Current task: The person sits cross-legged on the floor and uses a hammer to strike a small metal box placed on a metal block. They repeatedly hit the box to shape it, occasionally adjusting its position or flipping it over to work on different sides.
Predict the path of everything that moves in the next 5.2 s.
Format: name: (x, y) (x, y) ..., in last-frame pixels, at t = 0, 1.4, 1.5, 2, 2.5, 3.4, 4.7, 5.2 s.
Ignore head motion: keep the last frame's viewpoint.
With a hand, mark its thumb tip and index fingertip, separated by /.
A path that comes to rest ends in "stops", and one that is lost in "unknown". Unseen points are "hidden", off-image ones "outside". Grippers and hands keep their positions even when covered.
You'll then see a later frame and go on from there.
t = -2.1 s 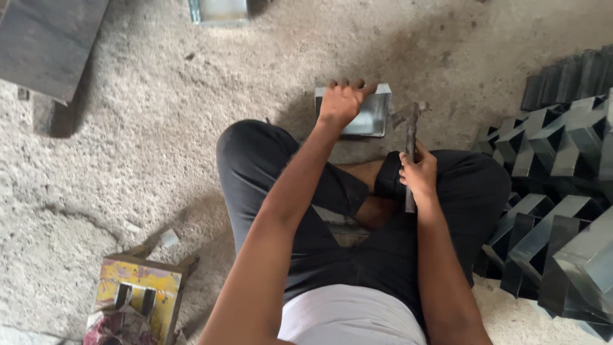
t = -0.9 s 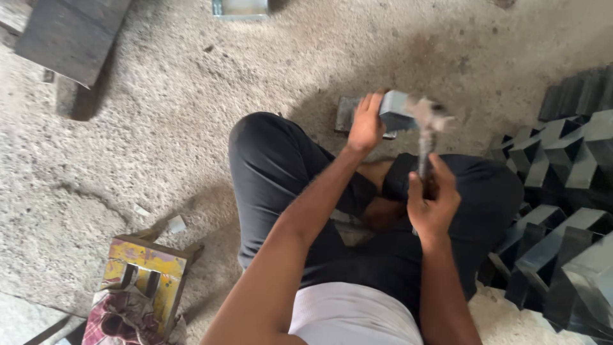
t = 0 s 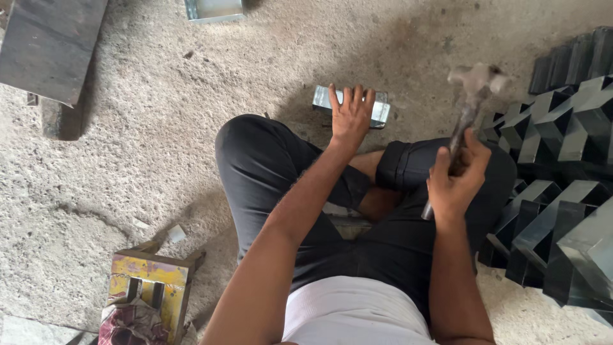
ball-peen hammer: (464, 123) (371, 115) (383, 111) (374, 111) (397, 120) (437, 106) (403, 120) (364, 115)
small sheet-metal box: (351, 103) (383, 87) (387, 91) (387, 84) (384, 80) (353, 100) (378, 87) (383, 86)
left hand: (362, 106)/(367, 92) (362, 105)/(358, 84) (363, 106)/(354, 82) (363, 102)/(358, 81) (364, 102)/(356, 78) (358, 103)/(363, 87) (353, 103)/(348, 78) (358, 101)/(352, 76)
right hand: (441, 149)/(462, 133) (372, 143)/(378, 120) (377, 139)/(387, 118) (374, 139)/(380, 119) (390, 147)/(400, 128) (424, 135)/(439, 114) (387, 160)/(419, 128) (361, 144)/(369, 113)

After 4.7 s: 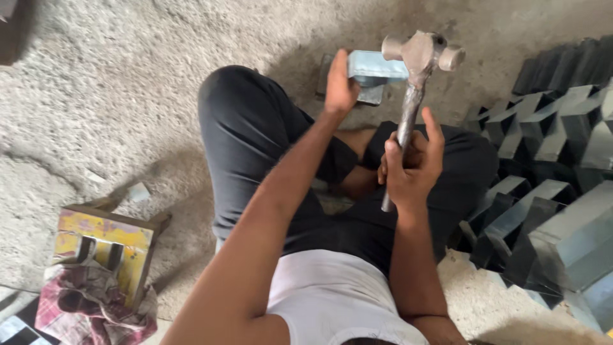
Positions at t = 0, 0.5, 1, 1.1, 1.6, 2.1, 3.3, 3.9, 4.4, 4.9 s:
ball-peen hammer: (411, 102) (371, 92) (391, 86) (384, 88) (393, 95) (442, 91) (477, 81) (411, 88) (421, 77) (400, 113)
small sheet-metal box: (377, 68) (381, 67) (381, 60) (379, 57) (376, 62) (358, 70) (349, 67) (350, 62) (353, 68) (339, 82)
left hand: (349, 82)/(348, 54) (353, 81)/(350, 53) (353, 74)/(344, 44) (353, 75)/(347, 47) (350, 81)/(342, 53) (334, 74)/(332, 50) (328, 67)/(322, 42) (328, 73)/(329, 48) (329, 75)/(324, 49) (328, 90)/(303, 72)
right hand: (389, 142)/(427, 111) (364, 124)/(378, 91) (380, 118)/(397, 88) (378, 121)/(394, 93) (384, 126)/(400, 100) (424, 121)/(451, 92) (449, 120)/(475, 100) (407, 114)/(417, 92) (415, 100)/(426, 78) (393, 129)/(405, 112)

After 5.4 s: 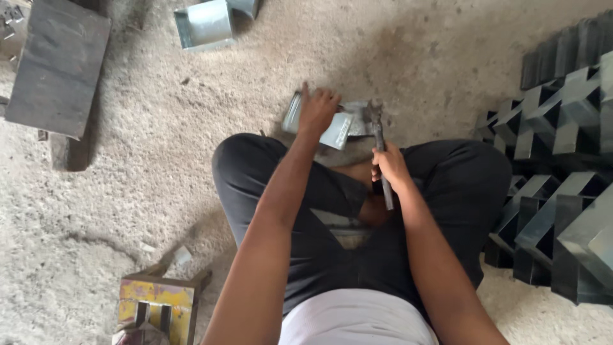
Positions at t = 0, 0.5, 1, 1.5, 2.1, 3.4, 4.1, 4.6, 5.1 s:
ball-peen hammer: (380, 146) (378, 126) (391, 133) (394, 114) (405, 120) (352, 117) (434, 109) (408, 120) (411, 121)
small sheet-metal box: (317, 121) (329, 124) (331, 110) (332, 109) (351, 92) (367, 94) (350, 107) (346, 113) (366, 100)
left hand: (336, 102)/(339, 94) (331, 106)/(343, 97) (345, 102)/(348, 86) (346, 98)/(347, 91) (345, 104)/(342, 87) (348, 110)/(333, 90) (359, 103)/(361, 90) (353, 106)/(355, 97) (343, 119)/(339, 102)
right hand: (375, 157)/(374, 149) (371, 127)/(370, 130) (390, 132)/(385, 131) (390, 116)/(387, 107) (396, 141)/(406, 116) (350, 138)/(355, 118) (417, 139)/(437, 122) (403, 133)/(413, 120) (400, 157)/(422, 133)

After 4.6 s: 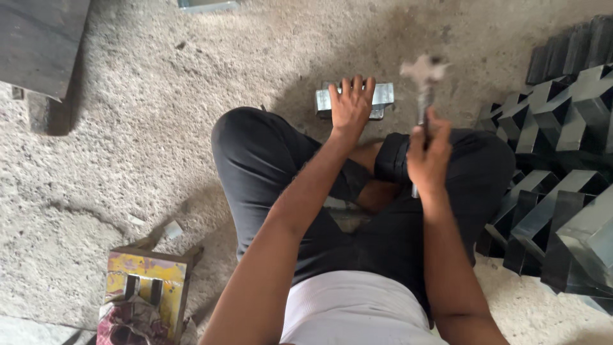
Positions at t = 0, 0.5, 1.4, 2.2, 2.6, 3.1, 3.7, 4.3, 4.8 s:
ball-peen hammer: (423, 110) (432, 113) (361, 111) (396, 124) (407, 121) (412, 115) (447, 106) (384, 120) (390, 140)
small sheet-metal box: (355, 99) (380, 85) (388, 84) (341, 91) (336, 79) (346, 79) (375, 79) (385, 69) (336, 76)
left hand: (363, 92)/(366, 82) (350, 105)/(349, 86) (353, 104)/(349, 85) (333, 89)/(324, 70) (351, 102)/(356, 83) (376, 71)/(364, 64) (346, 68)/(346, 94) (347, 63)/(350, 79) (367, 92)/(367, 80)
right hand: (416, 124)/(428, 111) (416, 150)/(442, 125) (362, 135)/(368, 111) (388, 139)/(399, 122) (397, 131)/(414, 112) (400, 129)/(422, 107) (432, 123)/(466, 102) (383, 127)/(389, 108) (380, 132)/(391, 118)

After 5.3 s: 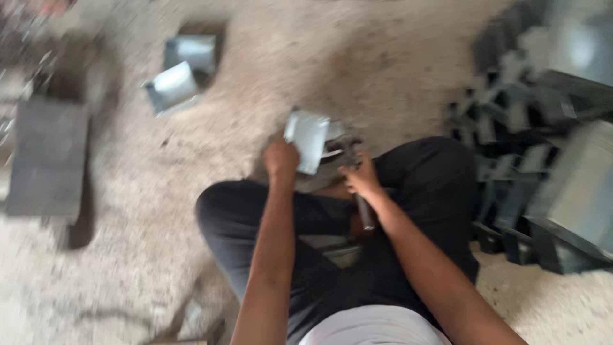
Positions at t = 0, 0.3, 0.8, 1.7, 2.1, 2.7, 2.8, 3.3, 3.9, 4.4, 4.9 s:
ball-peen hammer: (355, 174) (351, 175) (351, 213) (353, 168) (351, 157) (343, 151) (345, 158) (361, 122) (341, 155) (276, 148) (308, 138)
small sheet-metal box: (306, 141) (295, 146) (230, 47) stops
small sheet-metal box: hidden hidden hidden (300, 126) (302, 149) (308, 148) (304, 146) (298, 131) (314, 108) (327, 104) (327, 102)
left hand: (290, 145)/(283, 148) (282, 152)/(273, 143) (389, 154)/(394, 135) (280, 124)/(282, 102) (298, 136)/(308, 114) (304, 129)/(310, 119) (303, 127)/(311, 113) (309, 125)/(307, 113) (305, 129)/(293, 113) (314, 127)/(305, 115) (312, 126)/(300, 111)
right hand: (341, 169)/(354, 156) (338, 172)/(350, 157) (332, 175)/(347, 160) (345, 164)/(346, 159) (341, 164)/(350, 135) (336, 154)/(338, 129) (340, 156)/(343, 131) (354, 137)/(367, 107) (335, 163)/(344, 130) (281, 156)/(272, 139) (304, 141)/(299, 120)

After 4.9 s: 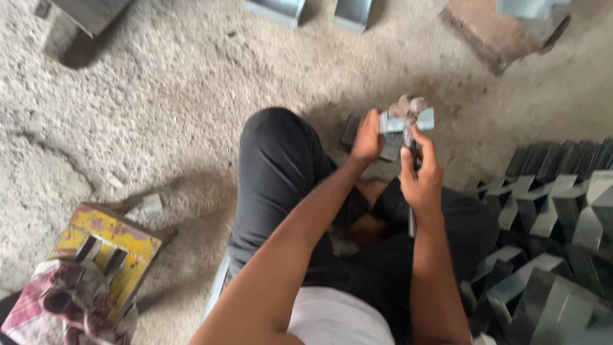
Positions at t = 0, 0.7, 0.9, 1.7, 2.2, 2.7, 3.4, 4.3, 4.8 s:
ball-peen hammer: (409, 146) (432, 157) (421, 159) (429, 171) (412, 177) (479, 176) (415, 175) (411, 187) (420, 171)
small sheet-metal box: (406, 123) (365, 135) (363, 134) (353, 128) (362, 123) (397, 122) (401, 129) (349, 107) (348, 147)
left hand: (377, 133)/(378, 115) (379, 131)/(383, 122) (378, 130)/(381, 120) (387, 126)/(375, 128) (394, 110)/(375, 119) (370, 113)/(368, 128) (380, 116)/(376, 115) (373, 124)/(382, 120) (364, 136)/(375, 123)
right hand: (403, 146)/(411, 126) (429, 155)/(439, 139) (418, 153)/(424, 136) (421, 176)/(438, 162) (403, 177)/(417, 161) (450, 191)/(485, 185) (408, 177)/(421, 157) (408, 183)/(419, 168) (412, 172)/(428, 155)

